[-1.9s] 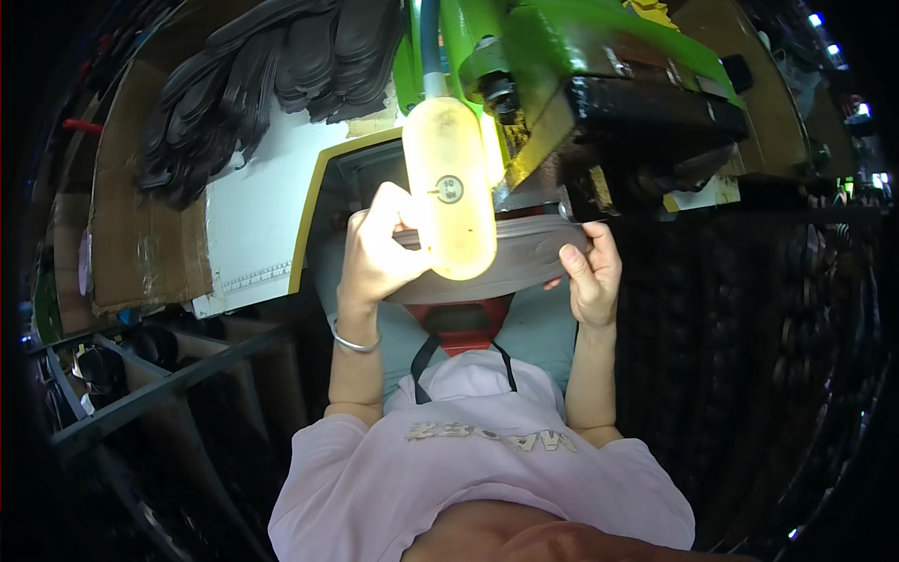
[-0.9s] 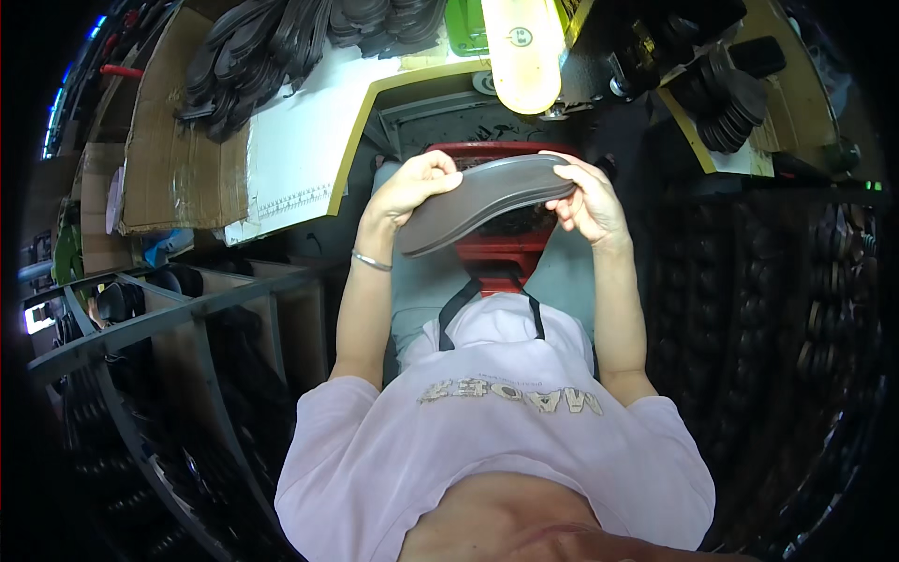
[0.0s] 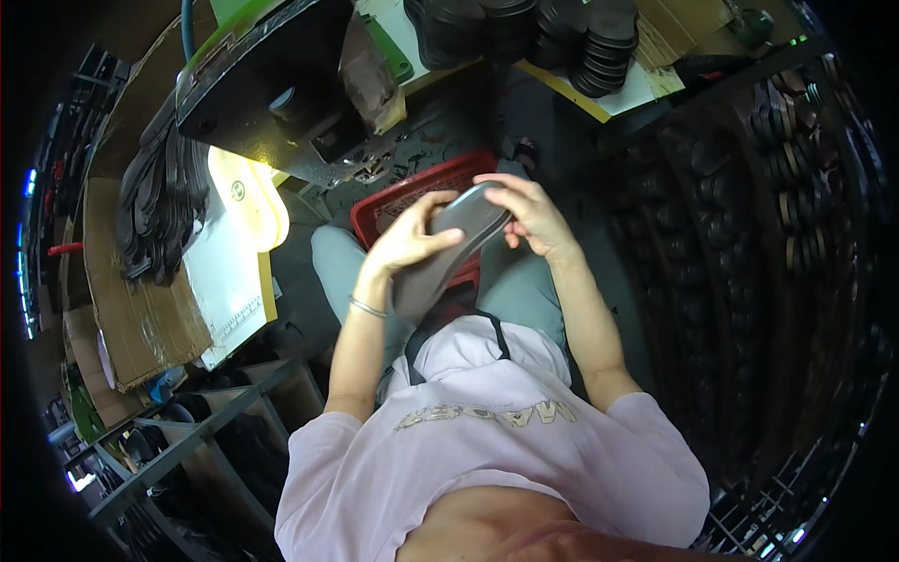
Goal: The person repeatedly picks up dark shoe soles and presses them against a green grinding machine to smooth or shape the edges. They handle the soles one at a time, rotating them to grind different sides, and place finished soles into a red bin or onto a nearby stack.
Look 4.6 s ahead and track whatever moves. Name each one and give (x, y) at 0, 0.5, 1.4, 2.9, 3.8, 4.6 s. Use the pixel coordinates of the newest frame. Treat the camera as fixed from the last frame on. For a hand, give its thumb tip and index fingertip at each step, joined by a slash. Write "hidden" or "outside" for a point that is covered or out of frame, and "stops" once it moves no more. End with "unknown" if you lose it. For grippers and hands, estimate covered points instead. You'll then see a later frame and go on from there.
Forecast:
dark shoe sole: (449, 246) (457, 228) (378, 233) (598, 14) stops
dark shoe sole: hidden hidden hidden (207, 114) (376, 254) (428, 246)
left hand: (462, 233)/(456, 199) (387, 244)/(371, 230) (315, 262)/(309, 255) (265, 165)/(246, 164) (340, 297)/(294, 254) (418, 224)/(416, 211)
right hand: (492, 194)/(479, 189) (534, 220)/(542, 206) (456, 169)/(457, 147) (586, 176)/(584, 176) (486, 242)/(485, 220) (506, 305)/(515, 282)

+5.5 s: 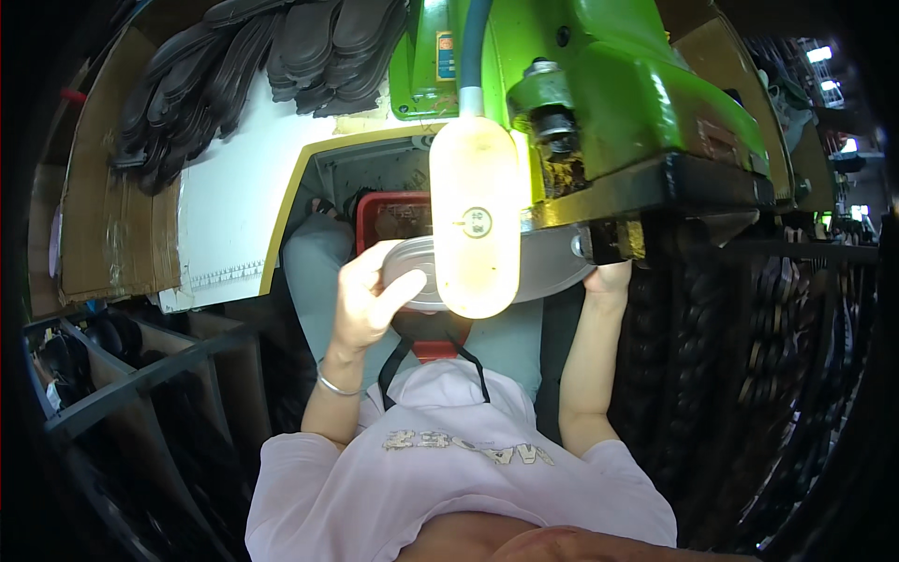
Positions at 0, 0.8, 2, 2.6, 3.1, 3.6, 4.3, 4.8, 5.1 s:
dark shoe sole: (492, 267) (489, 309) (459, 282) (488, 334) (451, 287) (689, 267) (708, 142) hidden hidden
dark shoe sole: hidden hidden hidden hidden hidden hidden hidden (301, 29) (281, 49)
left hand: (419, 280)/(419, 246) (484, 287)/(481, 257) (379, 288)/(370, 268) (460, 310)/(449, 279) (354, 258)/(375, 238) (594, 288)/(592, 268) (645, 188)/(636, 164) (318, 49)/(299, 40) (276, 99)/(256, 92)
right hand: (596, 223)/(601, 195) (506, 248)/(528, 216) (550, 247)/(556, 223) (477, 284)/(507, 256) (504, 339)/(505, 308) (721, 273)/(713, 252) (686, 181)/(701, 169) (626, 232)/(640, 220) (522, 247)/(530, 230)

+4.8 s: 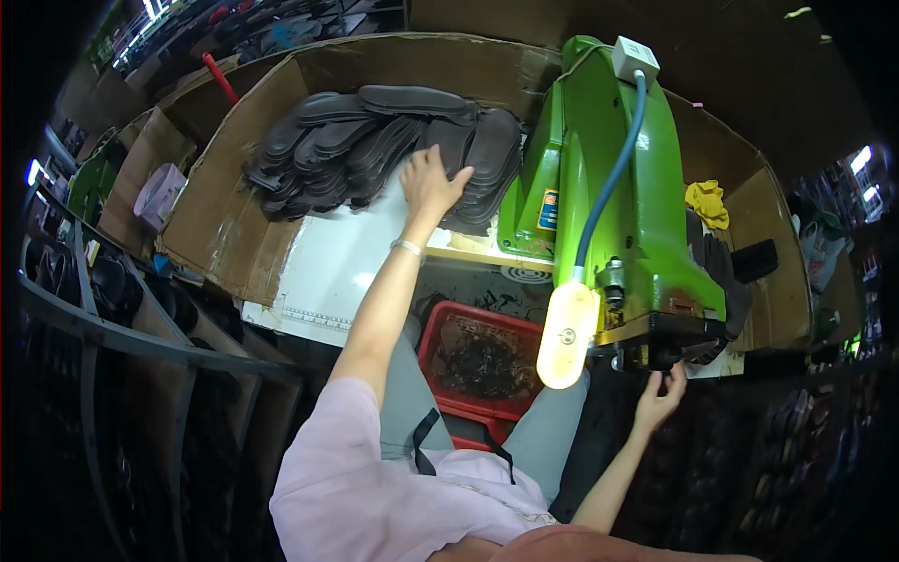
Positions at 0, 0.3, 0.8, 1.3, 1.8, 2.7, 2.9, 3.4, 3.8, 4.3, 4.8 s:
dark shoe sole: (444, 146) (433, 162) (529, 425) (539, 409) (584, 390) (548, 406) (546, 420) (567, 390) (504, 379) (526, 408) (766, 344)
left hand: (453, 168)/(441, 155) (417, 200)/(403, 187) (532, 421)/(537, 378) (547, 388)/(550, 372) (529, 374)/(531, 352) (544, 377)/(549, 361) (532, 385)/(535, 366) (525, 373)/(528, 353) (438, 351)/(443, 331) (498, 456)/(494, 444) (457, 188)/(452, 171)
right hand: (658, 373)/(672, 364) (571, 374)/(580, 361) (538, 463)/(547, 439) (514, 466)/(519, 447) (646, 391)/(649, 372) (537, 414)/(558, 393) (541, 474)/(551, 455) (658, 362)/(658, 350) (586, 369)/(588, 353) (548, 365)/(565, 344) (748, 404)/(774, 392)

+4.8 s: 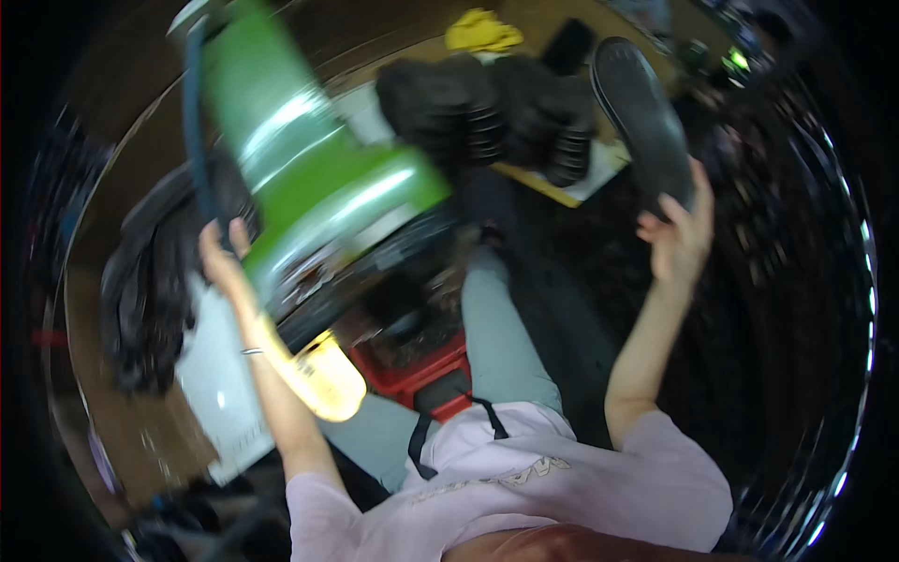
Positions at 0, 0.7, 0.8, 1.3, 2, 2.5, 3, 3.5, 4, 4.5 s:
dark shoe sole: (643, 124) (597, 100) (587, 97) stops
dark shoe sole: hidden (251, 382) (283, 410) (471, 356) (506, 308) (448, 328) (429, 375) (483, 350) (470, 325) (407, 373)
left hand: (237, 234)/(221, 226) (269, 394)/(221, 374) (311, 423)/(252, 391) (456, 357)/(443, 326) (449, 331)/(438, 312) (382, 369)/(368, 342) (405, 437)/(395, 422) (442, 319)/(442, 313) (423, 356)/(396, 329) (352, 408)/(338, 397)
right hand: (672, 196)/(693, 164) (597, 122)/(628, 115) (589, 143)/(628, 136) (502, 392)/(498, 368) (571, 275)/(563, 250) (519, 233)/(515, 218) (438, 322)/(429, 278) (500, 401)/(492, 380) (550, 261)/(540, 247) (445, 318)/(433, 283)

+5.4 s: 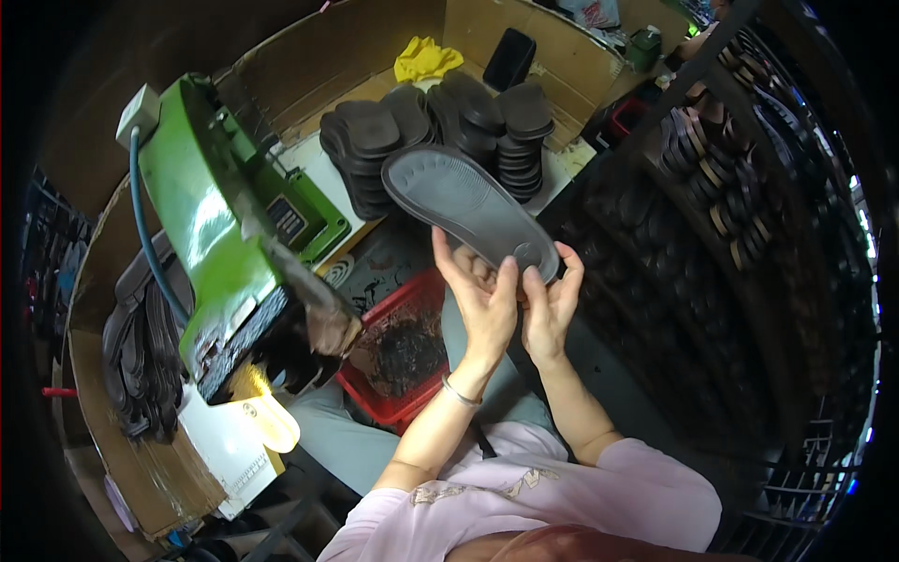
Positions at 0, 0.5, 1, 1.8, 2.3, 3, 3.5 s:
dark shoe sole: (471, 211) (438, 68) (481, 95) hidden hidden (464, 111) (464, 111)
dark shoe sole: hidden hidden hidden (179, 298) (157, 349) stops
dark shoe sole: hidden hidden hidden (198, 264) (198, 264) (195, 272) (412, 404)
left hand: (504, 264)/(434, 231) (437, 94)/(416, 66) (473, 107)/(460, 91) (195, 311)/(170, 320) (204, 346)/(166, 356) (210, 291)/(197, 289) (376, 457)/(353, 413)
right hand: (532, 268)/(551, 243) (491, 133)/(494, 130) (498, 154)/(505, 151) (490, 280)/(487, 279) (418, 356)/(417, 354) (416, 374)/(415, 373) (465, 379)/(455, 359)

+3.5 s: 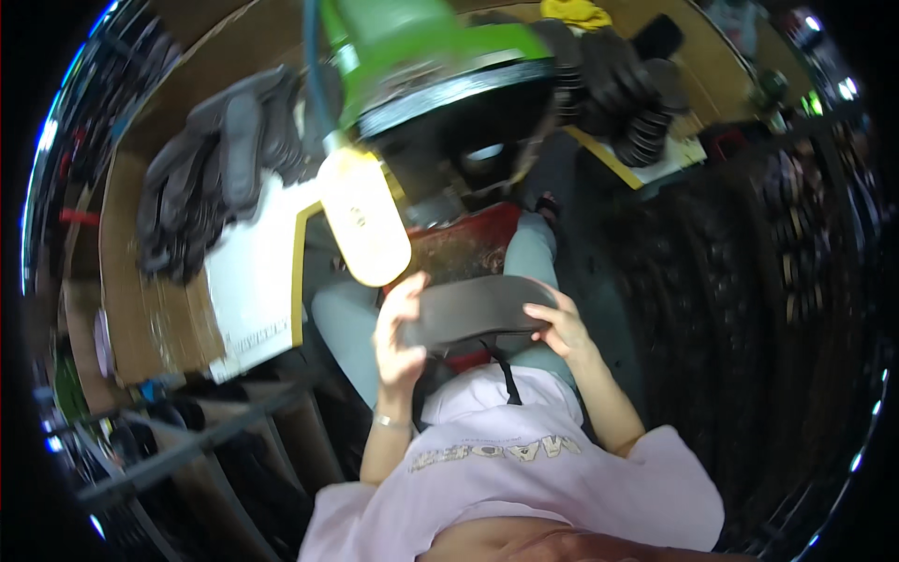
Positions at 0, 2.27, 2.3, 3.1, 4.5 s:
dark shoe sole: (475, 311) (526, 274) (529, 269) (423, 286) (672, 79)
left hand: (422, 351)/(414, 298) (479, 276)/(467, 253) (479, 274)/(467, 251) (359, 313)/(349, 310) (329, 206)/(323, 199)
right hand: (528, 308)/(523, 286) (599, 304)/(603, 283) (610, 280)/(614, 260) (478, 245)/(482, 220) (675, 94)/(698, 101)

